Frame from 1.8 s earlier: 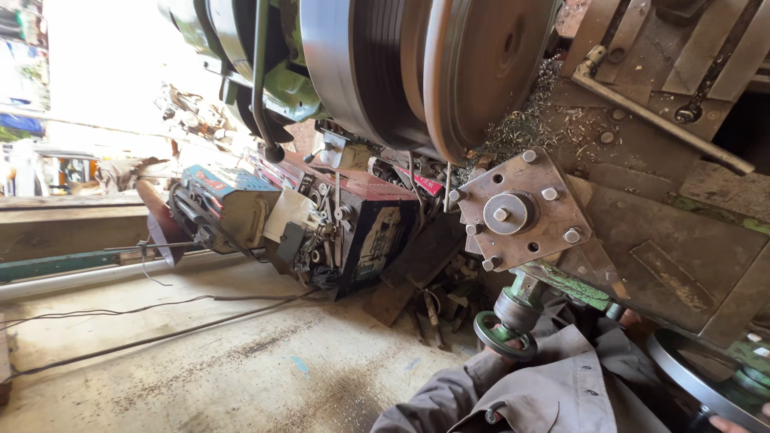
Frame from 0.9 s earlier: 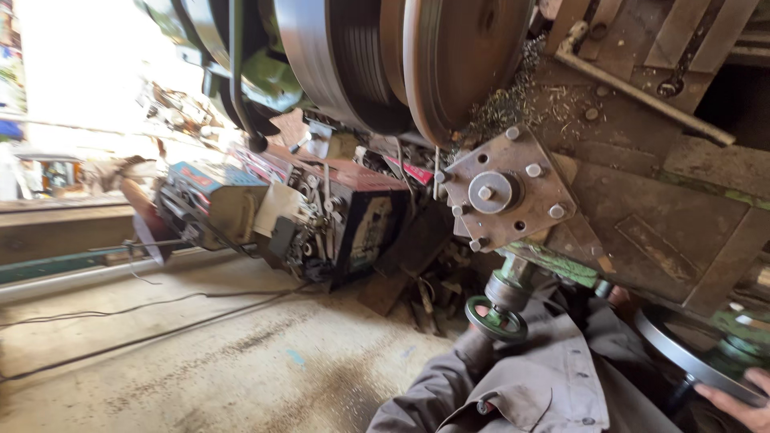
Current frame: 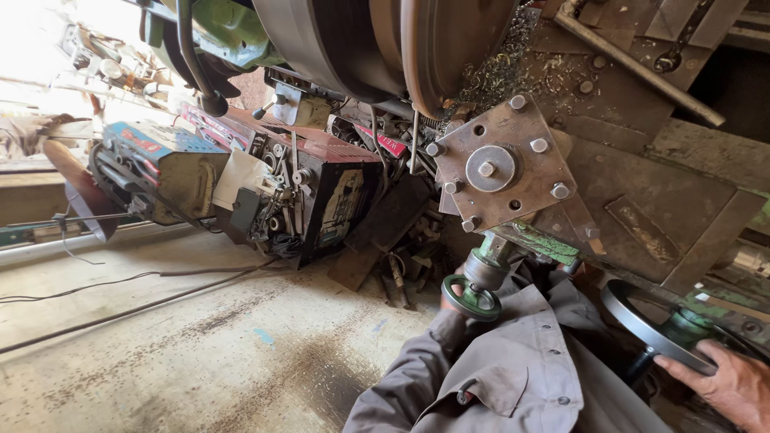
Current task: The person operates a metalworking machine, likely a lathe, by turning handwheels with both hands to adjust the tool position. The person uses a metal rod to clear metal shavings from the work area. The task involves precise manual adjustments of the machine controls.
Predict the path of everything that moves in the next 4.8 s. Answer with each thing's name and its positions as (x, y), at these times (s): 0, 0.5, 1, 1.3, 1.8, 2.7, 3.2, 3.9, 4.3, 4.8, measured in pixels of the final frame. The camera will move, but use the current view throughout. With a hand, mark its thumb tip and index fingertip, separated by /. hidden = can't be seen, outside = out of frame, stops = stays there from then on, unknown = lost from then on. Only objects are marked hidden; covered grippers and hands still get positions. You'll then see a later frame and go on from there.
large silver-rimmed handwheel: (668, 328) (665, 330) (664, 332) (663, 331) (661, 330) (652, 317) stops
left hand: (482, 291)/(479, 276) (479, 327)/(474, 316) (502, 324)/(493, 318) (502, 321)/(495, 318) (501, 315)/(494, 316) (507, 302)/(498, 307) (502, 298)/(497, 297) (488, 295)/(473, 266) (473, 286)/(437, 251) (456, 284)/(436, 252)
right hand: (711, 373)/(650, 357) (706, 373)/(642, 354) (709, 380)/(649, 361) (706, 373)/(645, 358) (703, 370)/(641, 355) (634, 342)/(667, 337) (632, 343)/(661, 338) (646, 344)/(624, 335) (632, 343)/(660, 336) (664, 346)/(622, 330)

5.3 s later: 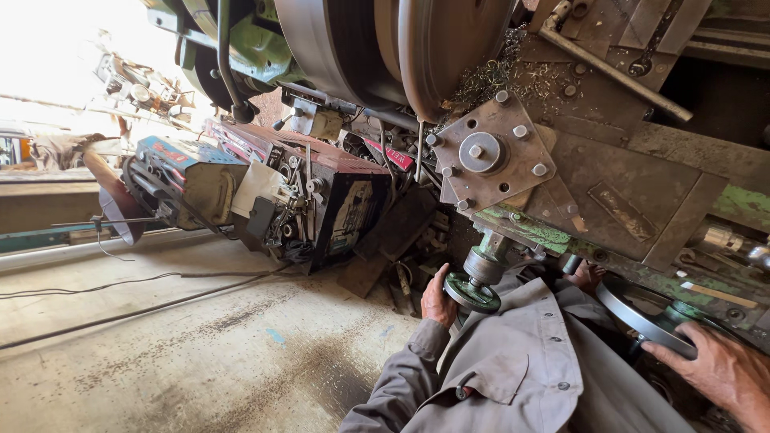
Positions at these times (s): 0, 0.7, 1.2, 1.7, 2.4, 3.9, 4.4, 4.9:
large silver-rimmed handwheel: (656, 318) (651, 315) (650, 309) (650, 314) (651, 316) (644, 312) (638, 315) (644, 310)
left hand: (457, 288)/(447, 264) (452, 297)/(445, 289) (469, 303)/(453, 293) (480, 309)/(460, 295) (494, 313)/(481, 305) (503, 295)/(493, 292) (480, 286)/(466, 266) (457, 268)/(438, 251)
right hand: (645, 351)/(678, 323) (668, 339)/(628, 329) (640, 333)/(620, 324) (675, 346)/(627, 336) (679, 352)/(653, 325) (657, 347)/(679, 322) (646, 345)/(682, 324) (639, 338)/(678, 323)

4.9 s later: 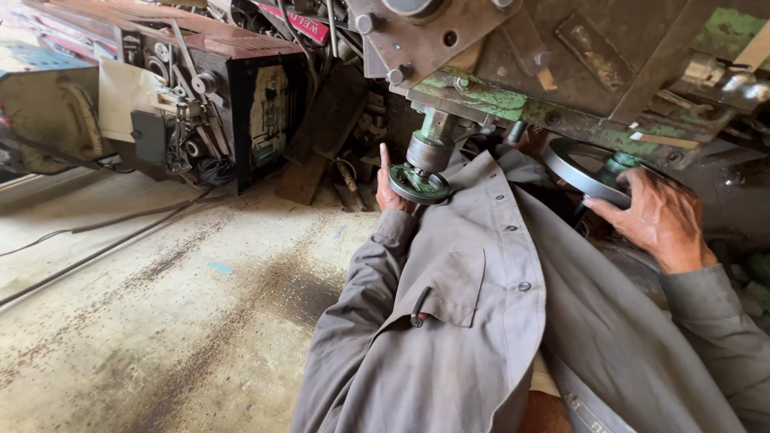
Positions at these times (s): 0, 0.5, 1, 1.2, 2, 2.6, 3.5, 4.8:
large silver-rimmed handwheel: (602, 176) (631, 183) stops
left hand: (400, 164)/(376, 147) (404, 183)/(389, 153) (419, 201)/(401, 184) (435, 206)/(427, 191) (454, 186)/(445, 192) (452, 187)/(450, 191) (457, 174)/(457, 180) (393, 157)/(421, 161)
right hand: (590, 204)/(627, 182) (520, 172)/(548, 138) (491, 124)/(542, 81) (496, 110)/(529, 89) (528, 198)/(541, 177) (511, 207)/(515, 189) (418, 216)/(409, 190) (404, 196)/(383, 173)

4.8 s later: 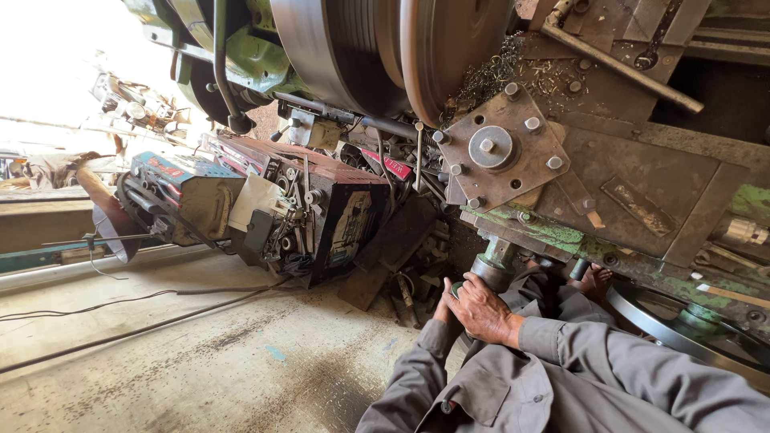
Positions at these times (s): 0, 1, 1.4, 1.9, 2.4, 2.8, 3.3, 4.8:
right hand: (463, 311)/(446, 287) (464, 313)/(447, 294) (467, 314)/(446, 296) (466, 315)/(449, 298) (470, 317)/(452, 301) (474, 318)/(453, 302) (476, 317)/(454, 304) (482, 318)/(461, 304)

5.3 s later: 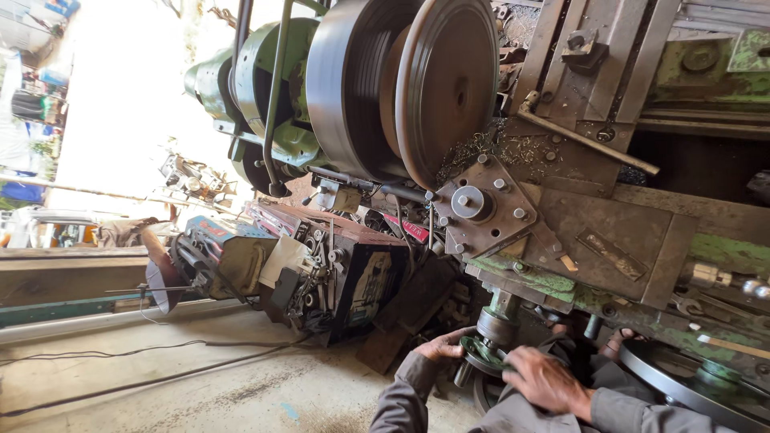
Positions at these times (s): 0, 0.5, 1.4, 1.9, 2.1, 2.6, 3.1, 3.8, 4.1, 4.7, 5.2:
left hand: (461, 349)/(481, 328) (468, 353)/(482, 331) (473, 361)/(485, 334) (475, 362)/(487, 334) (473, 358)/(487, 332) (476, 360)/(487, 333) (477, 363)/(485, 333) stops
right hand: (509, 376)/(511, 362) (484, 353)/(487, 367) (491, 363)/(494, 371) (485, 356)/(491, 372) (484, 360)/(491, 370) (491, 360)/(495, 369) (495, 362)/(499, 371) (496, 366)/(502, 375) (493, 363)/(497, 373) (489, 359)/(493, 366) (491, 358)/(495, 367)

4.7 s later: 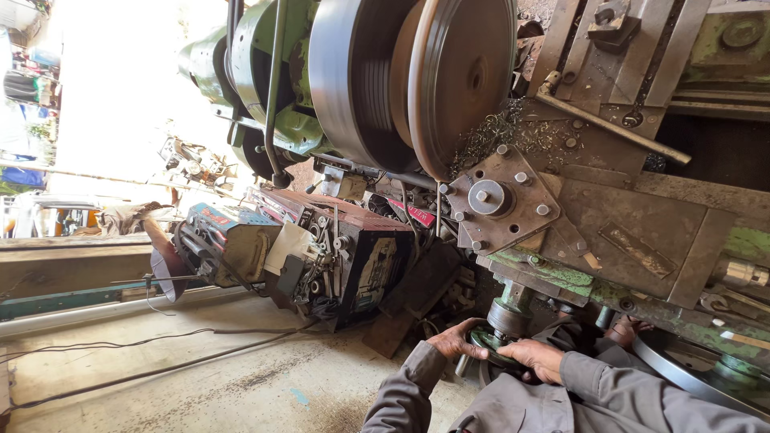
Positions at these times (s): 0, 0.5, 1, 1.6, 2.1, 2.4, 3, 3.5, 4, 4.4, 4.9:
left hand: (485, 356)/(488, 322) (490, 359)/(488, 320) (491, 364)/(484, 323) (494, 364)/(479, 321) (497, 366)/(475, 320) (500, 368)/(475, 320) (505, 369)/(474, 321) (506, 372)/(473, 322) (510, 375)/(479, 325) (516, 379)/(475, 328) (520, 381)/(475, 330)
right hand: (495, 350)/(499, 357) (497, 349)/(501, 358) (494, 353)/(500, 363) (491, 353)/(498, 361) (495, 354)/(499, 361) (496, 356)/(500, 364) (498, 355)/(502, 363) (500, 358)/(502, 367) (499, 366)/(500, 370) (513, 370)/(513, 371) (513, 371)/(513, 372)

